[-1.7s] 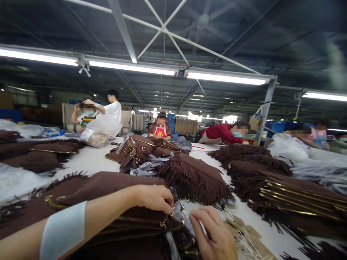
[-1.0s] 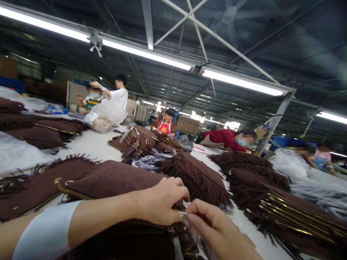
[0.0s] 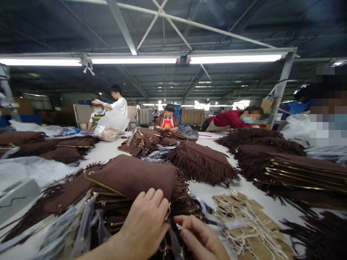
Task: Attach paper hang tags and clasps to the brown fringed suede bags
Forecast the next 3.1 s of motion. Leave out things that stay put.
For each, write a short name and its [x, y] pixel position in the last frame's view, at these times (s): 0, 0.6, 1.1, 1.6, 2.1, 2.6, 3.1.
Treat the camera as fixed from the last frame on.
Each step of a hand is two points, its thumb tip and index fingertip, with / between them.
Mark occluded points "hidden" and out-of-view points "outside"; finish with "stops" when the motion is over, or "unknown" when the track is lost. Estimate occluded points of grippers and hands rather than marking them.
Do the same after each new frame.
paper hang tag with white string: [179, 227] [177, 208] [172, 204] [171, 204] [169, 204] [170, 197] [174, 182]
left hand: [165, 219]/[165, 215] [160, 213]/[167, 207] [160, 211]/[167, 208] [161, 214]/[168, 211] [162, 200]/[165, 209] [164, 183]/[166, 189] [169, 176]/[169, 181]
right hand: [181, 231]/[182, 243] [181, 210]/[182, 220] [180, 207]/[176, 215] [180, 207]/[175, 215] [174, 206]/[172, 214] [177, 197]/[174, 203] [175, 181]/[179, 190]

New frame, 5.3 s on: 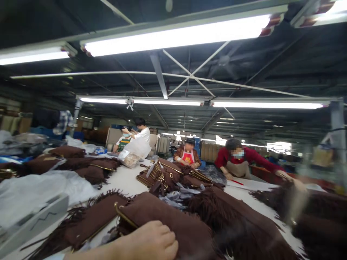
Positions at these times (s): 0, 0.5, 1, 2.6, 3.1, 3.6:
brown fringed suede bag: [165, 220] [128, 185] [105, 165] stops
stack of brown fringed bags: [125, 227] [125, 227] outside outside [156, 253] [145, 256]

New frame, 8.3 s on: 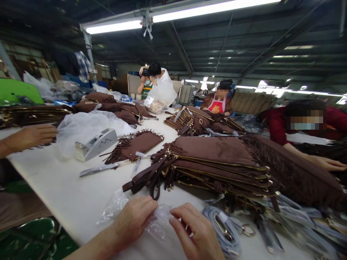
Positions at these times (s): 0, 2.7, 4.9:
coiled plastic-wrapped strap with gold clasp: [222, 227] [256, 239] hidden
left hand: [154, 212]/[157, 212] [252, 222]/[258, 228] [167, 154]/[180, 147]
right hand: [174, 220]/[170, 223] [273, 247]/outside [183, 180]/[176, 173]

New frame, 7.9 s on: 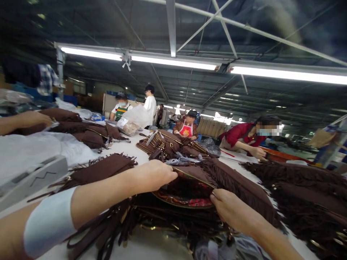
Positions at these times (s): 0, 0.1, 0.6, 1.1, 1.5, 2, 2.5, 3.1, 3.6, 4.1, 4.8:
brown fringed suede bag with red lining: [184, 186] [185, 186] [181, 186] [179, 180] [183, 182] [184, 184] [183, 185] [181, 184] stops
coiled plastic-wrapped strap with gold clasp: [214, 249] [214, 249] [185, 234] [164, 223] [164, 223] [163, 224] [162, 226] [156, 229] [150, 230] stops
right hand: [212, 193]/[215, 208] [213, 195]/[214, 210] [190, 201]/[190, 214] [160, 182]/[159, 190] [160, 187]/[156, 183] [160, 187]/[161, 187] [161, 186]/[162, 184] [161, 192]/[157, 186] [163, 189]/[160, 177] [163, 190]/[158, 180] [160, 187]/[156, 182]

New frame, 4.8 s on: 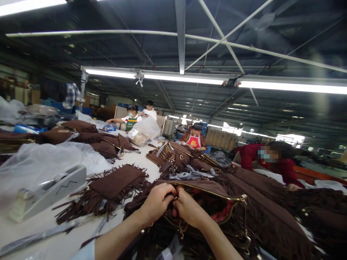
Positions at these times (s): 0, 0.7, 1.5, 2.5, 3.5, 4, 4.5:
brown fringed suede bag with red lining: [198, 200] [194, 198] [194, 201] [194, 202] [195, 202] [198, 202] [202, 206]
coiled plastic-wrapped strap with gold clasp: [170, 251] [180, 256] [182, 259] outside outside outside [201, 255]
left hand: [172, 197]/[176, 199] [177, 208]/[179, 215] [189, 226]/[190, 230] [192, 229]/[192, 238] [189, 230]/[189, 238] [175, 219]/[185, 205] [177, 185]/[178, 193]
right hand: [177, 203]/[173, 197] [198, 194]/[194, 196] [204, 215]/[196, 209] [201, 226]/[197, 235] [196, 228]/[193, 239] outside/[191, 256] [213, 226]/[210, 230]

